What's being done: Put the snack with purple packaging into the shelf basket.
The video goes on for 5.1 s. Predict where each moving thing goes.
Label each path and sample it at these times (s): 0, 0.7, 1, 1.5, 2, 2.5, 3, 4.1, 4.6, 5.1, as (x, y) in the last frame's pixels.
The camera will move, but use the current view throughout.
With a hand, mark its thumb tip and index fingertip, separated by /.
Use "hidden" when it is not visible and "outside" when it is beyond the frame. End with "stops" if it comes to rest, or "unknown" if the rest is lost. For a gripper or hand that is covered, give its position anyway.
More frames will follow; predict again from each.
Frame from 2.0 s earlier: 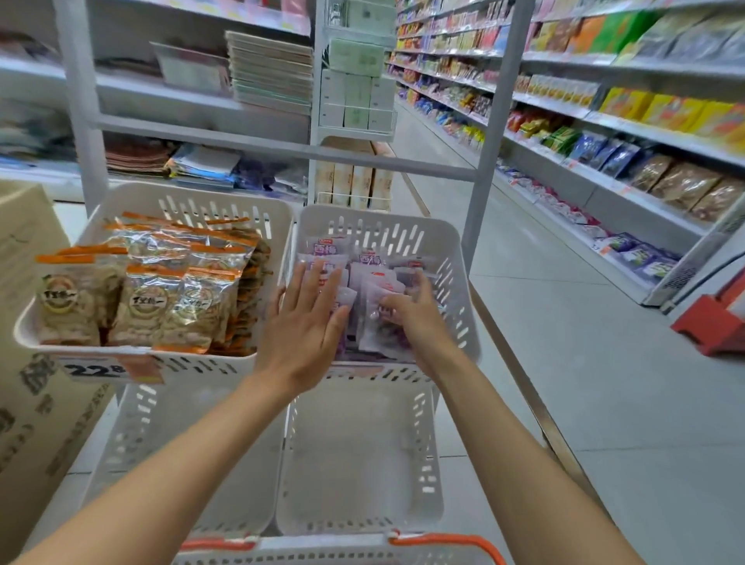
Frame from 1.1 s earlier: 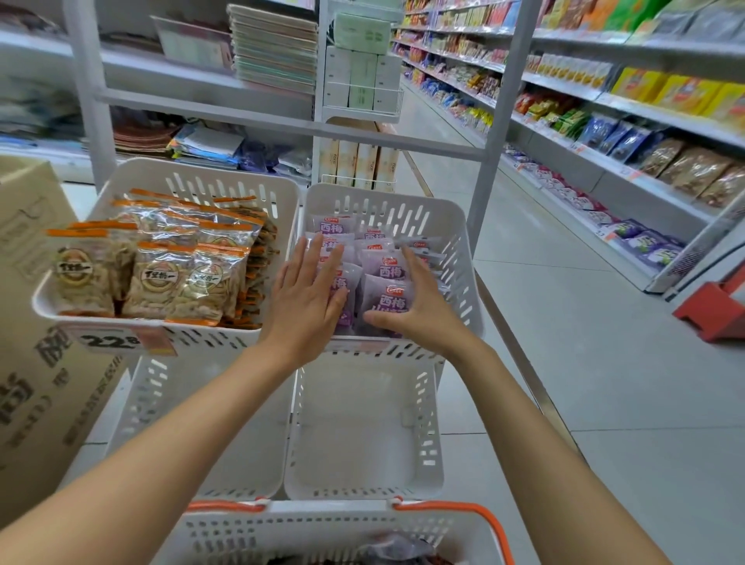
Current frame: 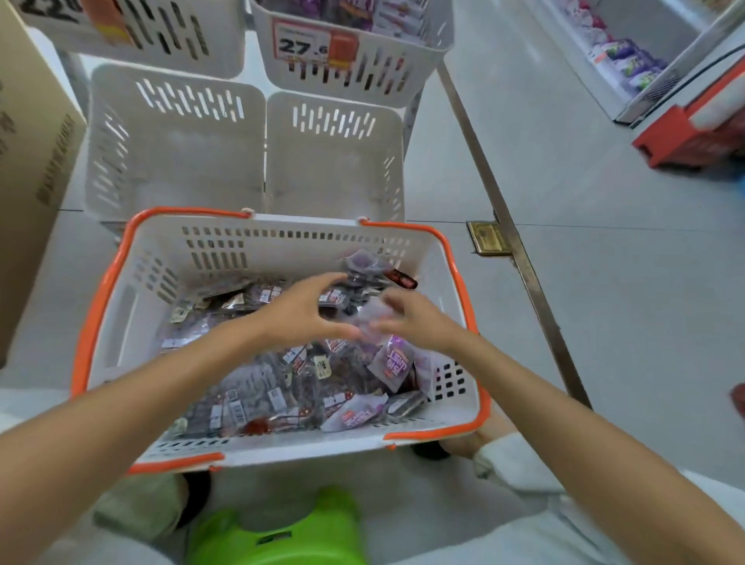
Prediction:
purple snack packets: (375, 320) (332, 265) (315, 121) outside outside outside outside outside outside hidden
purple snack packets: (393, 362) (393, 362) (393, 362) (393, 362) (393, 362) (393, 362) (393, 362) (328, 224) outside (407, 3)
left hand: (362, 331)/(353, 283) (317, 233)/(341, 253) (315, 90)/(317, 101) outside outside (354, 98)/(353, 50) (288, 267)/(280, 233) (324, 192)/(320, 198) outside (368, 10)/outside
right hand: (369, 332)/(380, 326) (339, 255)/(334, 255) (321, 118)/(322, 104) outside (386, 4)/outside (390, 91)/(392, 30) (370, 275)/(369, 259) (330, 221)/(338, 221) outside (394, 34)/outside

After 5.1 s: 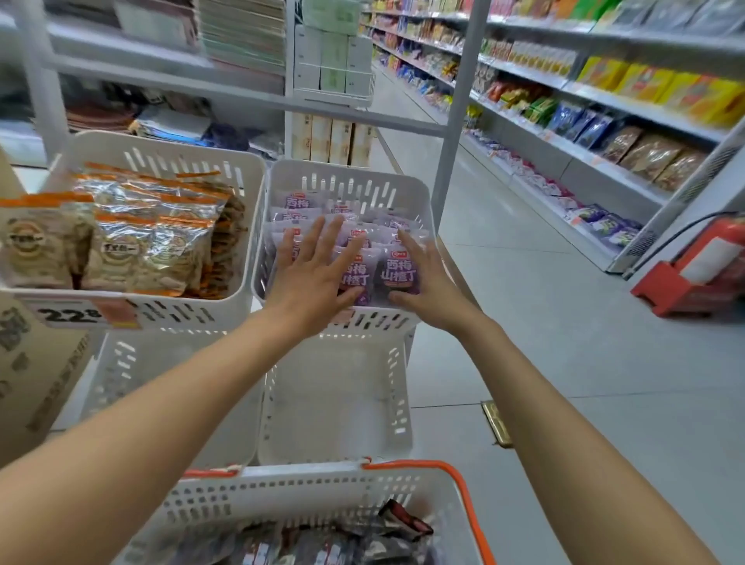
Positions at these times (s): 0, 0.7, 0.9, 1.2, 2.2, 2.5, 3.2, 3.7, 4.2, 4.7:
purple snack packets: hidden hidden hidden outside outside outside (356, 427) (413, 260) (429, 249) (409, 280)
left hand: (363, 284)/(358, 226) (325, 556)/(321, 477) outside/(320, 526) outside outside outside (360, 446)/(352, 402) (417, 279)/(397, 239) (366, 287)/(374, 238) (370, 275)/(377, 215)
right hand: (388, 297)/(401, 229) outside/(409, 535) outside outside/(389, 540) outside outside (363, 411)/(376, 381) (402, 250)/(393, 247) (418, 251)/(414, 240) (399, 286)/(403, 264)

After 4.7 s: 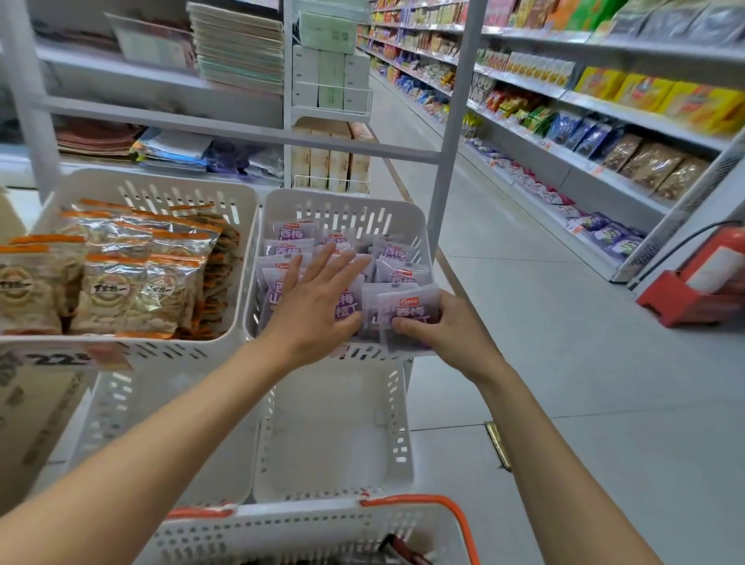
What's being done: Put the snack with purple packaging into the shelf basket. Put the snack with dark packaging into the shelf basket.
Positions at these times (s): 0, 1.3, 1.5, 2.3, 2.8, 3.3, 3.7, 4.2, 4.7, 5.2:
clear packets of dark snacks: hidden hidden hidden hidden outside outside outside outside outside (178, 553)
left hand: (364, 310)/(370, 249) (285, 302)/(297, 267) (296, 319)/(283, 258) (319, 331)/(325, 271) (294, 427)/(292, 362) outside outside outside outside (171, 560)/(172, 499)
right hand: (393, 322)/(398, 297) (401, 321)/(392, 284) (387, 330)/(393, 279) (380, 337)/(394, 282) (355, 421)/(360, 368) outside outside outside outside (192, 556)/(214, 488)

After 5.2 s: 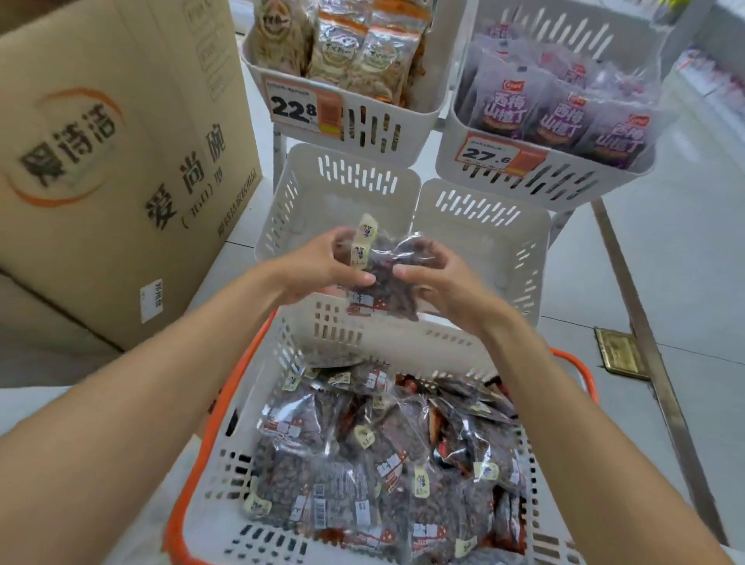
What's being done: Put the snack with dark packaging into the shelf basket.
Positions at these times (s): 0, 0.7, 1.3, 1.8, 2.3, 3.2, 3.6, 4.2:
clear packets of dark snacks: (382, 273) (295, 261) stops
clear packets of dark snacks: (367, 380) (367, 380) (367, 380) (343, 378) (325, 392) (329, 237) (319, 219) (303, 245)
left hand: (371, 281)/(370, 243) (280, 253)/(270, 230) (299, 287)/(301, 270) (351, 363)/(348, 376) (334, 388)/(332, 380) (320, 247)/(320, 230) (295, 240)/(259, 198) (289, 269)/(281, 231)
right hand: (390, 280)/(398, 249) (304, 272)/(304, 261) (369, 355)/(365, 344) (355, 388)/(354, 383) (398, 444)/(407, 412) (338, 248)/(344, 200) (327, 236)/(327, 219) (311, 247)/(307, 233)

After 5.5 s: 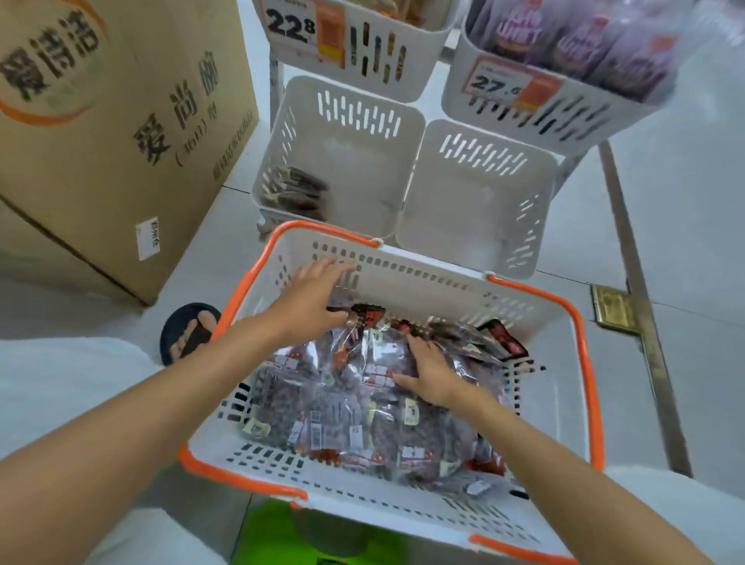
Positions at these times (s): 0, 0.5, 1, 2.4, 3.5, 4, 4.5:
clear packets of dark snacks: (381, 356) (390, 305) (327, 290) (307, 160) (305, 165) (317, 158) (306, 158)
left hand: (349, 312)/(353, 261) (394, 326)/(381, 295) (324, 297)/(322, 280) (306, 190)/(279, 135) (290, 156)/(285, 149) (295, 153)/(285, 150) (287, 155)/(281, 155)
right hand: (391, 378)/(409, 336) (410, 308)/(415, 290) (412, 343)/(425, 347) (307, 167)/(310, 161) (317, 162)/(311, 156) (316, 165)/(316, 150) (299, 169)/(304, 156)

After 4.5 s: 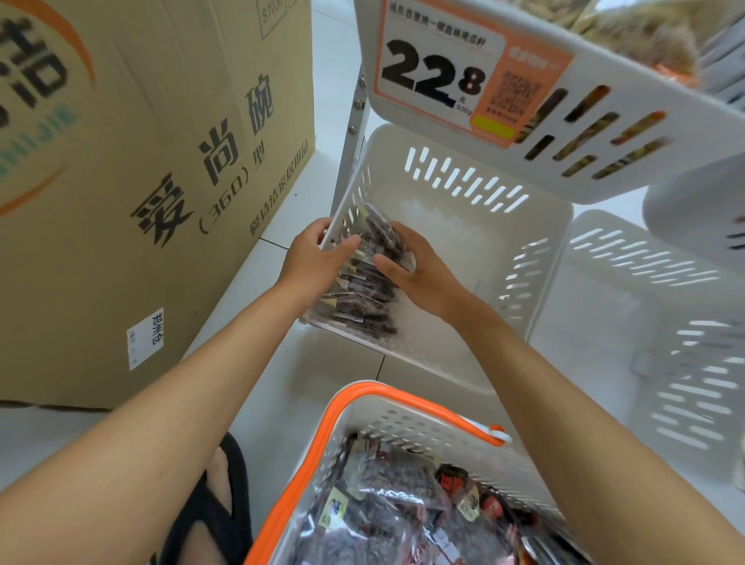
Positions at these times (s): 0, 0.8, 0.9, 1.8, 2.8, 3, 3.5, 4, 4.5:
clear packets of dark snacks: (382, 237) (392, 251) stops
clear packets of dark snacks: hidden outside outside outside outside outside (509, 270) (389, 211) (413, 216)
left hand: (357, 234)/(347, 226) (404, 496)/(398, 436) (401, 550)/(393, 482) outside/(500, 564) outside/(481, 527) outside/(459, 462) (434, 293)/(404, 181) (389, 240)/(352, 198) (412, 335)/(402, 280)
right hand: (372, 256)/(378, 232) outside/(480, 513) outside/(475, 544) outside outside/(546, 558) (506, 554)/(543, 428) (503, 283)/(528, 239) (391, 233)/(404, 209) (459, 341)/(481, 279)

